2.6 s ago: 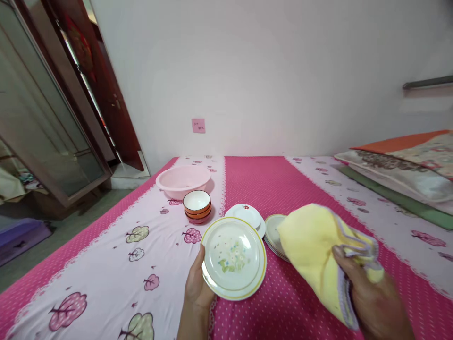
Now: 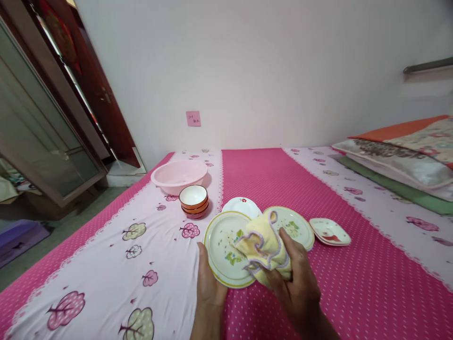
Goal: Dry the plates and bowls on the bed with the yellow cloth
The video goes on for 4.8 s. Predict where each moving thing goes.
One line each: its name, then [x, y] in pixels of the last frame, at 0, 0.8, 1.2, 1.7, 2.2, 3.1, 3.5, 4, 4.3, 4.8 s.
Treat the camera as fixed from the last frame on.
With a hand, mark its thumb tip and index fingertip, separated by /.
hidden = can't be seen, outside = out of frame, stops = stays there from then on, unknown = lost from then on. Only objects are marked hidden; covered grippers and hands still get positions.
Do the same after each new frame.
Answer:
yellow-rimmed floral plate: [232, 249] [261, 254] [258, 262] [229, 244] [242, 267] [241, 243] [241, 253] [240, 248] [243, 271] [237, 243]
yellow cloth: [265, 247] [259, 261] [268, 249] [246, 271] [270, 270] [264, 264] [268, 263] [264, 265] [271, 272] [255, 262]
left hand: [202, 241]/[222, 229] [225, 246]/[230, 243] [227, 245]/[245, 236] [203, 242]/[221, 228] [219, 244]/[232, 243] [215, 239]/[220, 235] [221, 239]/[227, 233] [223, 240]/[227, 231] [226, 244]/[231, 240] [220, 240]/[218, 231]
right hand: [264, 258]/[276, 229] [239, 269]/[224, 247] [255, 244]/[263, 221] [250, 246]/[245, 239] [263, 248]/[259, 240] [262, 246]/[260, 240] [264, 246]/[260, 239] [262, 247]/[257, 236] [265, 257]/[258, 245] [259, 244]/[252, 236]

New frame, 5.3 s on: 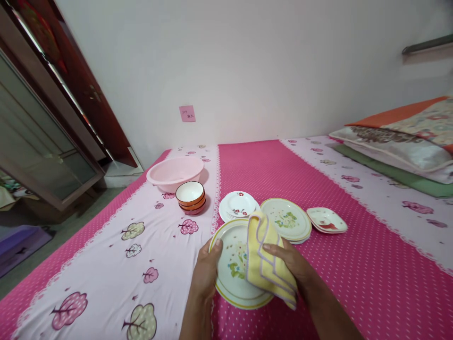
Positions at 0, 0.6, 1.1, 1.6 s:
yellow-rimmed floral plate: [242, 263] [234, 239] [242, 267] [221, 239]
yellow cloth: [269, 259] [255, 253] [267, 259] [237, 269]
left hand: [225, 237]/[228, 233] [213, 233]/[216, 230] [218, 236]/[219, 252] [193, 239]/[202, 234]
right hand: [263, 245]/[256, 230] [257, 238]/[253, 227] [260, 249]/[253, 237] [239, 255]/[231, 243]

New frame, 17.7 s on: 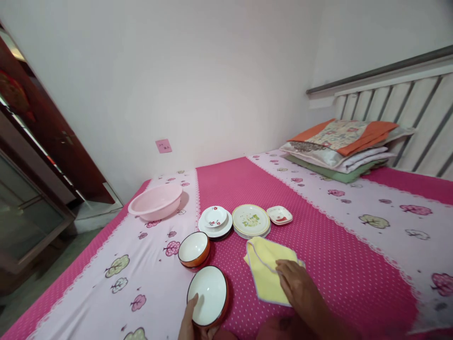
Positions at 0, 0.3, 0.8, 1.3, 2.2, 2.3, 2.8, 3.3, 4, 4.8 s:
yellow cloth: [273, 270] [274, 268] [272, 273] [276, 312] [282, 319] [282, 321] [281, 320] [280, 320] [281, 286] [283, 287]
right hand: [281, 275]/[272, 271] [265, 294]/[260, 296] [286, 303]/[274, 302] [300, 317]/[298, 321] [313, 284]/[311, 273] [314, 288]/[310, 278] unknown

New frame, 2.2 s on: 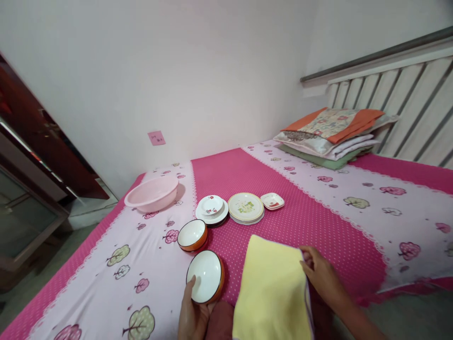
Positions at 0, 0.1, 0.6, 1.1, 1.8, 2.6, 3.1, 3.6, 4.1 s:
yellow cloth: [273, 291] [273, 292] [272, 292] [272, 291] [272, 264] [274, 265] [274, 264] [275, 265] hidden
orange bowl with white inside: [205, 278] [205, 280] [205, 279] [204, 280] [205, 279] [207, 275] [206, 275] [218, 273] [221, 269]
left hand: [199, 278]/[200, 270] [199, 278]/[200, 270] [200, 278]/[200, 269] [200, 279]/[201, 269] [200, 279]/[200, 269] [198, 272]/[201, 267] [197, 271]/[200, 267] [208, 265]/[211, 264] [203, 265]/[215, 257]

